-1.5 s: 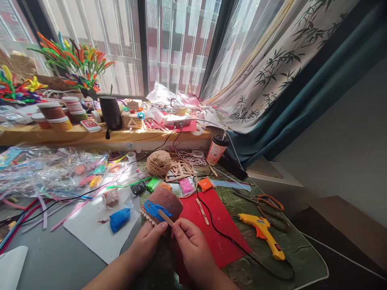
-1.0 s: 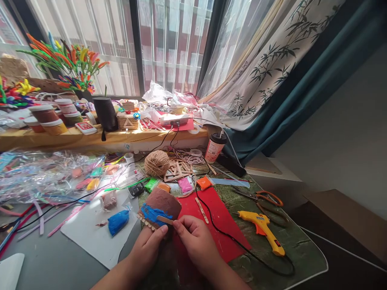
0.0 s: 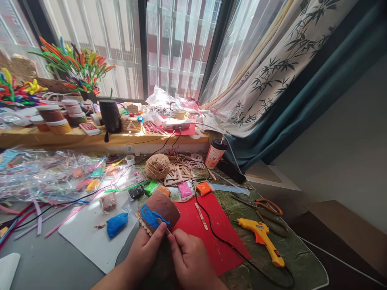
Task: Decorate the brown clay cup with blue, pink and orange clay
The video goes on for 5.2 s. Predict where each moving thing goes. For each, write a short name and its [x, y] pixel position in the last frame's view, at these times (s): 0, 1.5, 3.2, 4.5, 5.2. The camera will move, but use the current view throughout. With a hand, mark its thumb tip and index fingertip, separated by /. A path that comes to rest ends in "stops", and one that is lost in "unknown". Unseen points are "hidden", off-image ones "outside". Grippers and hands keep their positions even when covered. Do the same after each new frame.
wooden craft stick: [167, 230] [176, 226] [167, 226] [167, 221] [166, 223]
left hand: [166, 221]/[167, 235] [171, 229]/[170, 222] unknown
right hand: [165, 232]/[174, 252] [183, 229]/[188, 250] [173, 232]/[174, 252] [169, 227]/[170, 242] [173, 226]/[172, 243]

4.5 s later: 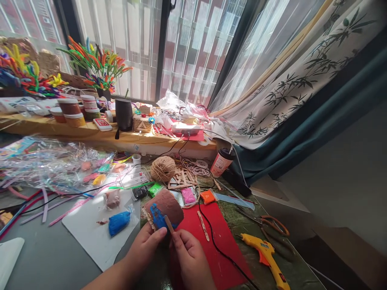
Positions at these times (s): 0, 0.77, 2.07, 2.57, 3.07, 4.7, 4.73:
brown clay cup with blue decoration: [163, 212] hidden [161, 212] hidden hidden [169, 217] [169, 217]
right hand: [173, 232]/[171, 247] [176, 231]/[173, 249] [183, 230]/[178, 247] [179, 229]/[175, 249] [184, 230]/[181, 251] [184, 234]/[179, 256] [183, 234]/[178, 256]

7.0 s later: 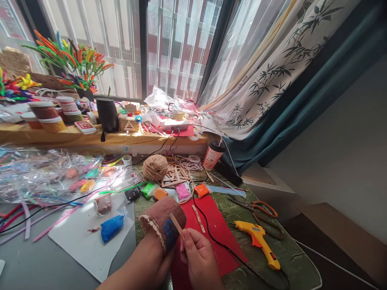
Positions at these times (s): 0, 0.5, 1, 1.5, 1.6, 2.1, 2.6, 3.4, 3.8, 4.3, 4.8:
brown clay cup with blue decoration: [164, 220] [163, 219] [164, 222] [158, 213] [156, 212] [158, 213] [158, 216] stops
wooden craft stick: [177, 224] [171, 224] [186, 222] [192, 211] [187, 213] [165, 219] [166, 220] [167, 222] [168, 219] [166, 217] [190, 207]
left hand: [176, 245]/[182, 245] [173, 243]/[177, 251] [174, 247]/[181, 237] [170, 228]/[169, 218] [168, 225]/[167, 215] [172, 231]/[172, 242] [171, 232]/[172, 241] [172, 237]/[174, 244] [173, 239]/[175, 246] [171, 241]/[175, 241] [162, 227]/[161, 215]
right hand: [182, 228]/[181, 249] [177, 229]/[179, 250] [193, 223]/[187, 244] [194, 215]/[186, 212] [191, 218]/[187, 208] [169, 221]/[173, 228] [175, 220]/[179, 227] [177, 223]/[182, 235] [176, 219]/[182, 230] [173, 218]/[180, 230] [186, 207]/[187, 209]

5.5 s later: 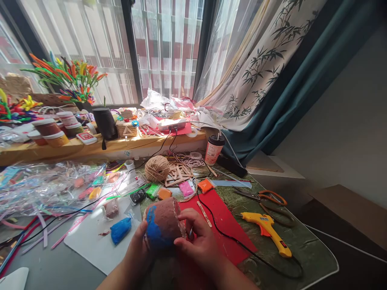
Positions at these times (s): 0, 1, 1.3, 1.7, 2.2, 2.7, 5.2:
brown clay cup with blue decoration: [163, 223] [163, 221] [163, 222] [163, 221] [164, 222] [166, 219] [170, 220]
left hand: [152, 218]/[164, 219] [164, 221]/[166, 208] [158, 216]/[164, 210] [161, 215]/[163, 207] [164, 217]/[169, 206] [172, 226]/[171, 213] [173, 231]/[174, 218]
right hand: [174, 240]/[178, 220] [176, 234]/[178, 214] [176, 239]/[177, 216] [175, 236]/[177, 216] [173, 232]/[176, 211] [173, 231]/[176, 213] [175, 222]/[179, 210]

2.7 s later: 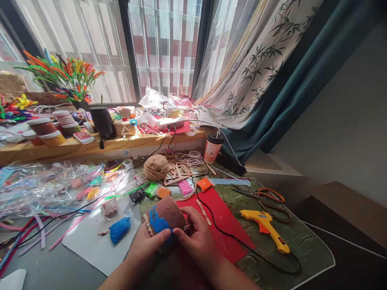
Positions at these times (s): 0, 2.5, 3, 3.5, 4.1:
brown clay cup with blue decoration: [165, 218] [170, 219] [171, 221] stops
left hand: [171, 226]/[170, 212] [173, 230]/[173, 217] [178, 232]/[176, 220] [179, 241]/[182, 222] [184, 240]/[187, 219]
right hand: [172, 230]/[175, 212] [175, 222]/[178, 209] [175, 227]/[179, 210] stops

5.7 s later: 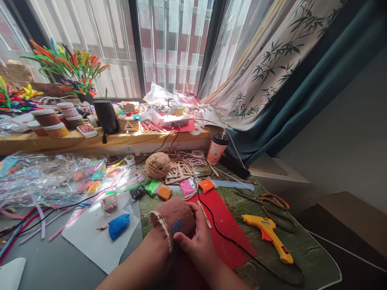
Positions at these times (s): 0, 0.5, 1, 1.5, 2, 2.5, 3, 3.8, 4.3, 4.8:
brown clay cup with blue decoration: [174, 221] [165, 217] [166, 216] [166, 217] [166, 216] [171, 223] [153, 207] [140, 234] [160, 234] [160, 235]
left hand: [188, 237]/[197, 216] [176, 235]/[175, 217] [176, 233]/[172, 215] [175, 231]/[171, 218] [175, 231]/[170, 221] [177, 243]/[177, 233] [158, 219]/[159, 216] [148, 258]/[141, 264] [140, 231]/[147, 229] [126, 229]/[124, 211]
right hand: [175, 235]/[184, 206] [180, 224]/[179, 208] unknown

